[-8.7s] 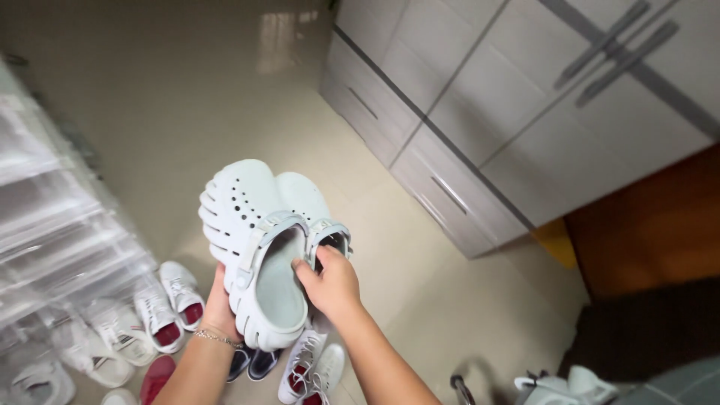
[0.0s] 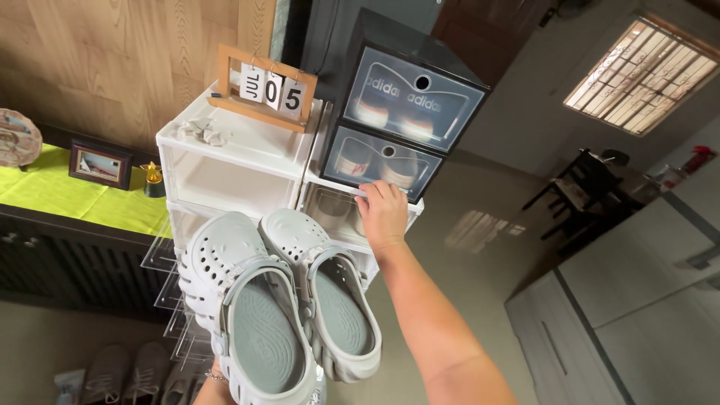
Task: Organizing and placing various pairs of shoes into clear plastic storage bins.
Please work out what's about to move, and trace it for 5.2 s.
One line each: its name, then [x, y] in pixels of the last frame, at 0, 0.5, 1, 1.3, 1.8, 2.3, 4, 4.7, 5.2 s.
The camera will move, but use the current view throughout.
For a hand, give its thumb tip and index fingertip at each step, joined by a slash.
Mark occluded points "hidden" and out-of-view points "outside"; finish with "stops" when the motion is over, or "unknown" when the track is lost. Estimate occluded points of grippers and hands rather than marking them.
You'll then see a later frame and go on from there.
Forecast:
light gray clog: hidden hidden [233, 319] [237, 332] [250, 348] [286, 356] hidden [305, 337] [309, 328]
light gray clog: hidden hidden [308, 296] [316, 304] [353, 318] [357, 291] [358, 243] [359, 238] [358, 237]
clear plastic bin door: [341, 213] [346, 216] [364, 199] stops
right hand: [358, 200]/[361, 189] [357, 210]/[362, 199] [343, 307]/[339, 294] [353, 334]/[344, 304] [383, 340]/[376, 315] [371, 311]/[370, 296] [374, 233]/[374, 235] [353, 249]/[362, 235] [363, 252]/[355, 232]

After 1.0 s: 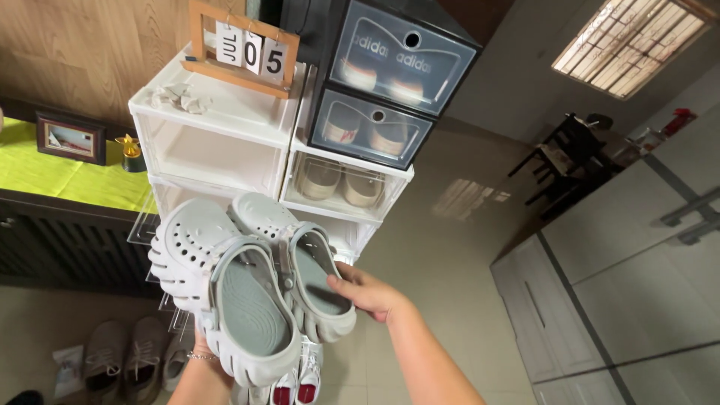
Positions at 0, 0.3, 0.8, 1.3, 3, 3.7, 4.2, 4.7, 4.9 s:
light gray clog: [225, 290] [229, 301] [242, 315] [278, 326] hidden [297, 309] [300, 299] [320, 276] [326, 261]
light gray clog: [297, 266] [305, 272] [341, 286] [345, 262] [347, 218] [347, 213] [346, 211] [354, 209] [354, 209]
left hand: [211, 281]/[244, 271] [215, 286]/[253, 277] [233, 324]/[279, 311] [253, 320]/[274, 320] unknown
right hand: [331, 276]/[328, 265] [341, 301]/[333, 274] [370, 307]/[364, 284] [360, 282]/[358, 268] [362, 208]/[363, 210] [342, 224]/[351, 210] [352, 227]/[344, 207] [350, 246]/[343, 251] [356, 253]/[341, 266]

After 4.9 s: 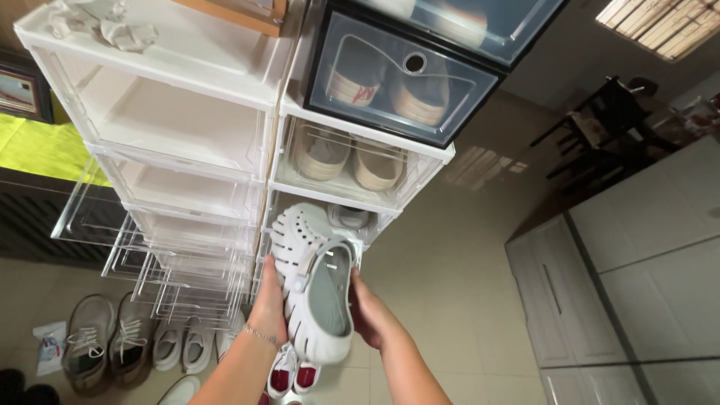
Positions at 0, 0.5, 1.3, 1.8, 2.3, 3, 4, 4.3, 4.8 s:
light gray clog: [314, 283] [321, 268] [314, 239] [307, 224] [300, 225] [297, 215] [306, 216] [307, 210] [310, 217]
left hand: [270, 257]/[309, 263] [280, 246]/[314, 260] [276, 271]/[290, 281] [274, 271]/[289, 281] [272, 269]/[288, 280] [270, 272]/[287, 283] [269, 277]/[285, 287] [270, 278]/[285, 288] [268, 280]/[279, 288]
right hand: [354, 273]/[335, 283] [338, 285]/[338, 263] [331, 245]/[332, 233] [330, 220]/[326, 220] [325, 230]/[328, 235] [320, 213]/[317, 219] [324, 216]/[329, 220] [322, 212]/[328, 210] [335, 236]/[341, 226]

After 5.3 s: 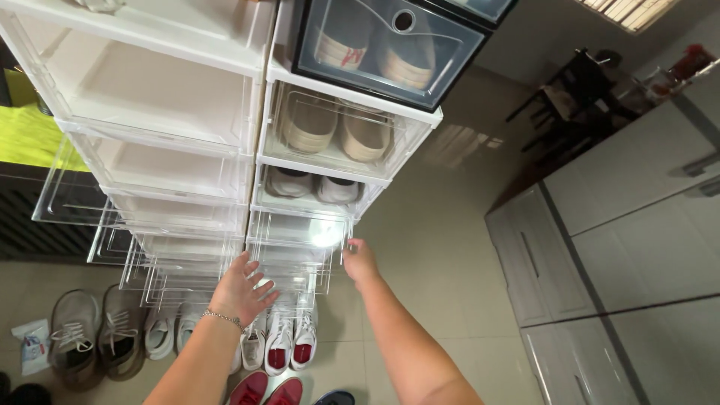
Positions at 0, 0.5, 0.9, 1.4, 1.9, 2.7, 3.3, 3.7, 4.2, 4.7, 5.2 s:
clear plastic bin door: [297, 237] [299, 244] [306, 217] [310, 205] [308, 190] [305, 190] [307, 194] [309, 194] [304, 208] [308, 210] [301, 207]
left hand: [245, 255]/[255, 265] [241, 258]/[250, 257] [254, 215]/[257, 208] [271, 200]/[260, 179] [272, 179]/[237, 157] [274, 174]/[240, 162] [280, 190]/[243, 174] [291, 226]/[254, 207] [286, 222]/[272, 198] [283, 227]/[266, 202] [285, 242]/[265, 215]
right hand: [344, 251]/[349, 242] [348, 245]/[351, 237] [363, 210]/[361, 206] [351, 200]/[374, 185] [350, 188]/[369, 182] [349, 188]/[367, 186] [355, 193]/[372, 187] [348, 208]/[376, 196] [313, 195]/[308, 197] [319, 191]/[311, 194] [319, 206]/[310, 208]

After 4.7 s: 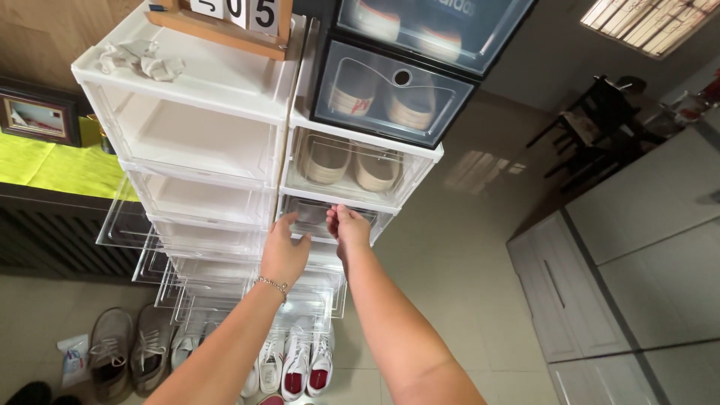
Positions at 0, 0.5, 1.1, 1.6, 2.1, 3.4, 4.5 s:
left hand: [308, 237]/[294, 214] [310, 251]/[292, 226] [297, 280]/[273, 255] [258, 308]/[241, 281] [263, 333]/[246, 304] outside/[328, 396] outside/[316, 404]
right hand: [340, 204]/[333, 208] [341, 219]/[332, 220] [327, 251]/[321, 246] [304, 288]/[306, 273] [320, 337]/[325, 317] outside/[383, 404] outside

